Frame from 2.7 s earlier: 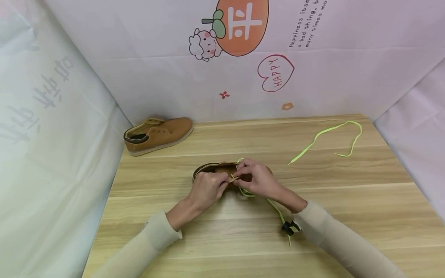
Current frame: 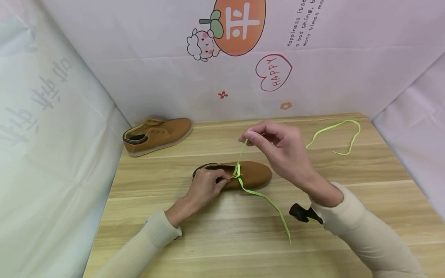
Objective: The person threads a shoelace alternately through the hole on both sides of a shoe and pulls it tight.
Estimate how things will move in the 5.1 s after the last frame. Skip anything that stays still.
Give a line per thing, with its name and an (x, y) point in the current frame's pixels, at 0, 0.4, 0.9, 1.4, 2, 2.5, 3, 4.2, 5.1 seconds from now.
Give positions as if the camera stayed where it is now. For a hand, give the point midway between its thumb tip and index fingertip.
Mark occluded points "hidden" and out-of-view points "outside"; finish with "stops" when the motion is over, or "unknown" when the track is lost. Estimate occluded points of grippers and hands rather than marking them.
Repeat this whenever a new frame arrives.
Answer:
left hand: (233, 180) (232, 180) (232, 180) (234, 180) (234, 177) (229, 170) (229, 162) (233, 164) (232, 166)
right hand: (250, 140) (253, 139) (248, 178) (233, 252) (234, 251) (239, 247) (264, 227) (283, 234) (274, 193)

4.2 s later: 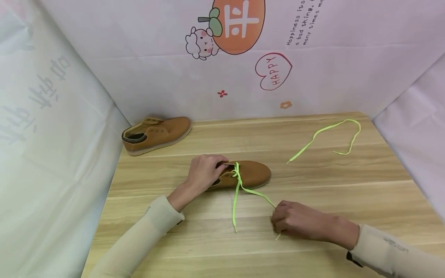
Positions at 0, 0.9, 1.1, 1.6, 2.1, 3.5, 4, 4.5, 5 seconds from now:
right hand: (282, 234) (273, 193) (271, 183) (259, 158) (246, 156) (236, 163) (238, 161) (235, 159) (233, 163)

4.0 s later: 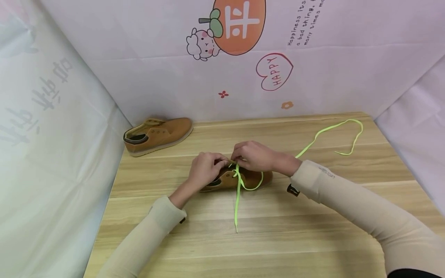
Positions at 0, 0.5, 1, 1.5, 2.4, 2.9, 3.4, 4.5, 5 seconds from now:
right hand: (239, 162) (236, 160) (234, 163) (234, 162) (230, 145) (226, 139) (218, 143) (217, 147) (221, 148)

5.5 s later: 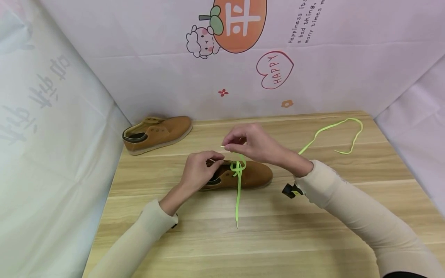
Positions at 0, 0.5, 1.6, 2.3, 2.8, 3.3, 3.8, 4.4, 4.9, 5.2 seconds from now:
neon green shoelace: (239, 172) (239, 172) (241, 177) (241, 182) (241, 181) (242, 180) (242, 181) (241, 191) stops
left hand: (227, 161) (229, 176) (229, 182) (228, 181) (228, 181) (229, 179) stops
right hand: (229, 149) (239, 149) (237, 169) (234, 178) (233, 177) (232, 175) (231, 172) (231, 178) stops

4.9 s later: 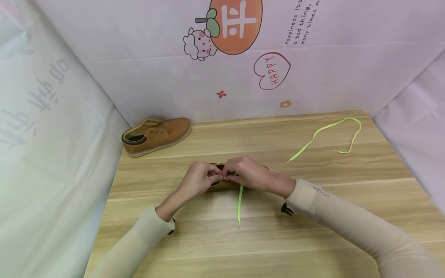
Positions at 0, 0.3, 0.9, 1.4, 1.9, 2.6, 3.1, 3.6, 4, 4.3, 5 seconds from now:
neon green shoelace: (241, 192) (241, 193) (236, 172) stops
left hand: (227, 178) (227, 177) (227, 178) (227, 178) (227, 179) (227, 178) (227, 178) (227, 178) (228, 176) (225, 169) (226, 166)
right hand: (228, 179) (229, 177) (236, 182) (234, 215) (227, 237) (226, 237) (229, 233) (238, 227) (242, 223) stops

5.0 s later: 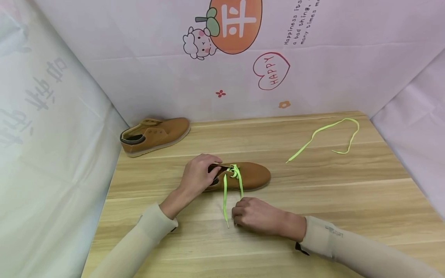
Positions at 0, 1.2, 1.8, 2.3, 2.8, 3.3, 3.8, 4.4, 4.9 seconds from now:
right hand: (241, 221) (237, 190) (236, 168) (234, 169) (233, 168) (234, 167) (232, 163) (229, 166) (227, 164)

